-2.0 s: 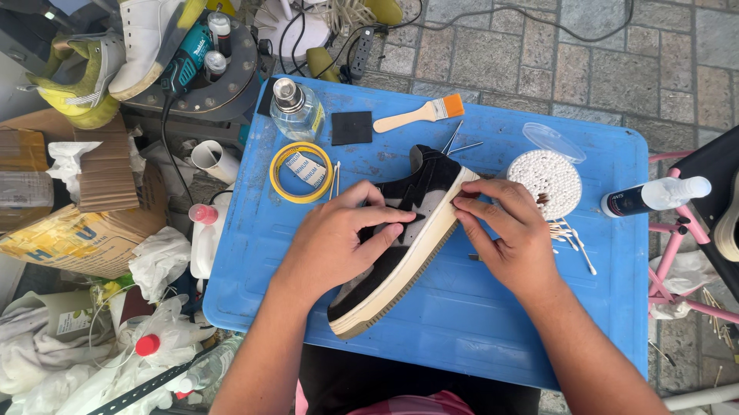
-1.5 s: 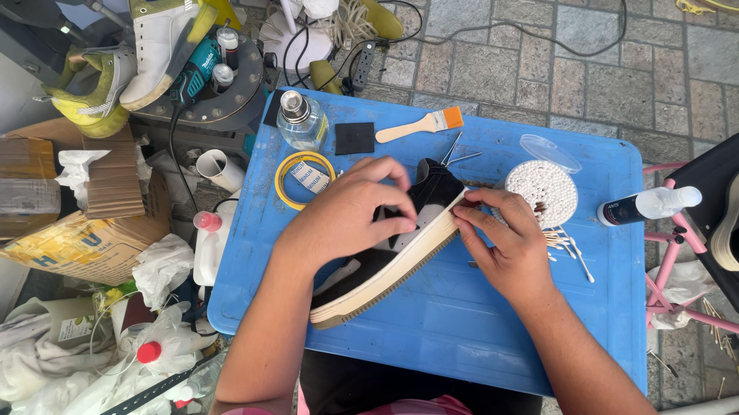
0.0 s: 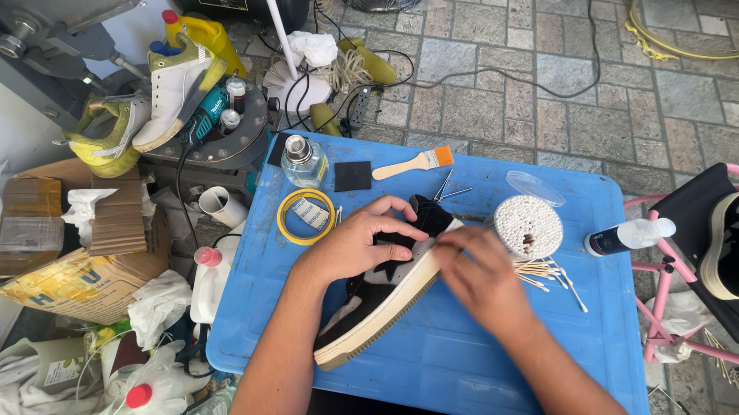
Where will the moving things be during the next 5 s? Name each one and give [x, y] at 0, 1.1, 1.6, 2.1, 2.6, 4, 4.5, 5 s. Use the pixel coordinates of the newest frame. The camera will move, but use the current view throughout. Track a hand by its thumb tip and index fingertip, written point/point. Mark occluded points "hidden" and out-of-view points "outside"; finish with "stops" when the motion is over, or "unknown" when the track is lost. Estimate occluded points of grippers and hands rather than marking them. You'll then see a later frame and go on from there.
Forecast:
small folded piece of sandpaper: hidden [443, 237] [456, 257] [446, 253] [445, 250] [433, 251] [432, 259] [441, 243]
left hand: [409, 262]/[425, 239] [409, 261]/[422, 237] [413, 266]/[421, 221] [432, 266]/[437, 221] [424, 255]/[420, 188] [425, 247]/[434, 216] stops
right hand: [439, 267]/[436, 249] [442, 255]/[441, 241] [462, 266]/[462, 252] [449, 265]/[454, 240] [453, 257]/[448, 234] [439, 251]/[442, 249] [437, 255]/[439, 255] [448, 244]/[451, 238]

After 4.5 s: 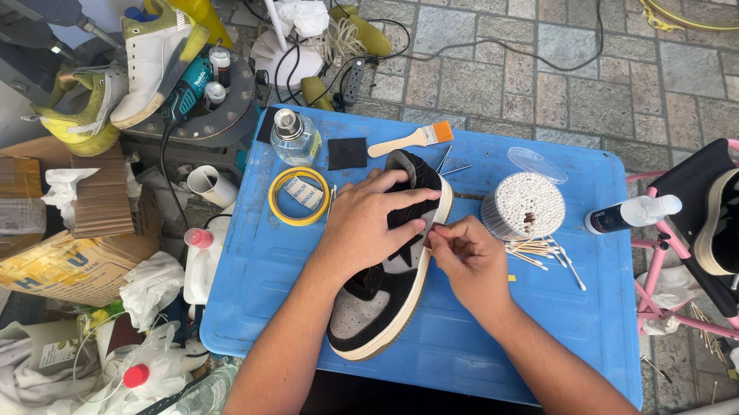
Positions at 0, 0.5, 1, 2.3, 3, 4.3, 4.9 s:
small folded piece of sandpaper: [430, 239] [438, 222] [443, 222] [436, 221] [433, 229] [427, 248] [427, 251]
right hand: [434, 235]/[437, 234] [446, 223]/[449, 217] [450, 234]/[443, 209] [445, 226]/[442, 218] [440, 235]/[438, 229] [437, 249]/[433, 243] [436, 255]/[432, 247]

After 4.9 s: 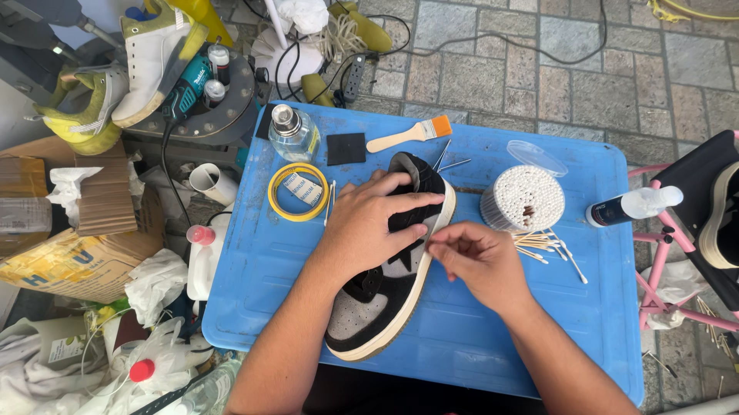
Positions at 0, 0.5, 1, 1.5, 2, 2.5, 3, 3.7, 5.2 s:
small folded piece of sandpaper: [427, 246] [425, 264] [426, 261] [423, 265] [429, 253] [423, 265] [422, 266] [420, 267] [437, 240]
right hand: [437, 250]/[432, 242] [432, 266]/[429, 259] [435, 262]/[430, 256] [431, 267]/[427, 262] [438, 259]/[435, 252] [432, 268]/[428, 261] [431, 269]/[428, 264] [428, 270]/[425, 263] [444, 244]/[437, 242]

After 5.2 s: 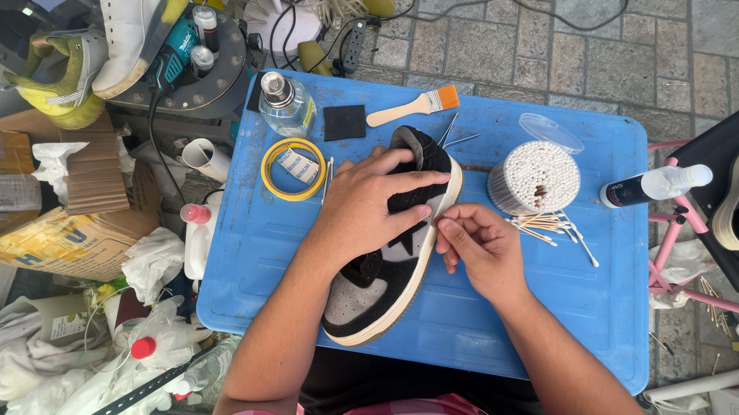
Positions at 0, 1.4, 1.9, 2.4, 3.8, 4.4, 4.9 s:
black and gray star sneaker: [390, 237] [389, 237] [386, 215] [382, 180] stops
small folded piece of sandpaper: [440, 220] [438, 232] [444, 211] [421, 180] [419, 177] [409, 193] [412, 190]
left hand: [428, 217]/[442, 179] [429, 213]/[416, 129] [394, 220]/[372, 199] [383, 174]/[379, 148] [391, 188]/[380, 154] stops
right hand: [448, 225]/[440, 222] [443, 240]/[438, 232] [441, 217]/[434, 215] [427, 183]/[426, 175] [416, 192]/[418, 179] [410, 205]/[409, 190] [413, 201]/[413, 186]

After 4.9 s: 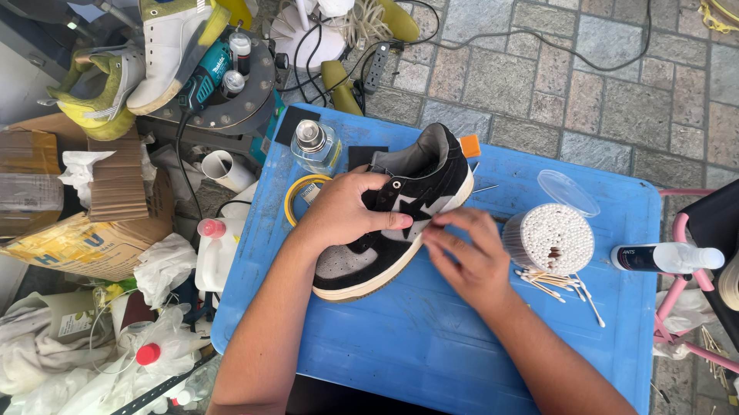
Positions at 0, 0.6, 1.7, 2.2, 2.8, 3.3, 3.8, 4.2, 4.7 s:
small folded piece of sandpaper: [427, 231] [429, 228] [441, 211] [426, 234] [419, 239] [433, 223] [451, 240] [451, 254] [441, 234]
left hand: [409, 227]/[401, 194] [408, 228]/[402, 194] [409, 222]/[419, 152] [407, 229]/[423, 175] [403, 229]/[420, 176] stops
right hand: [427, 241]/[428, 228] [428, 236]/[432, 227] [433, 229]/[437, 216] [426, 245]/[427, 231] [419, 252]/[420, 236] [429, 239]/[432, 225] [447, 243]/[444, 210] [441, 254]/[433, 213] [438, 249]/[442, 218]

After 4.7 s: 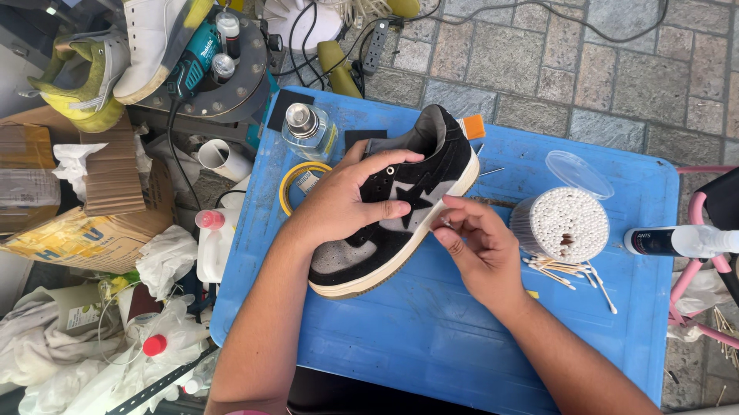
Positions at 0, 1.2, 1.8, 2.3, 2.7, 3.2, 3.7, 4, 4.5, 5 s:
small folded piece of sandpaper: [445, 221] [429, 232] [430, 234] [417, 255] [425, 241] [427, 236] [426, 236] [426, 242] [441, 226] [434, 230]
left hand: [409, 215]/[418, 158] [418, 206]/[408, 159] [424, 203]/[408, 160] [422, 206]/[406, 162] stops
right hand: [442, 236]/[446, 204] [424, 251]/[425, 235] [425, 251]/[426, 241] [416, 268]/[416, 255] [421, 254]/[422, 243] [421, 256]/[421, 245] [418, 256]/[419, 246] [421, 259]/[420, 246] [441, 243]/[441, 229] [429, 250]/[433, 237]

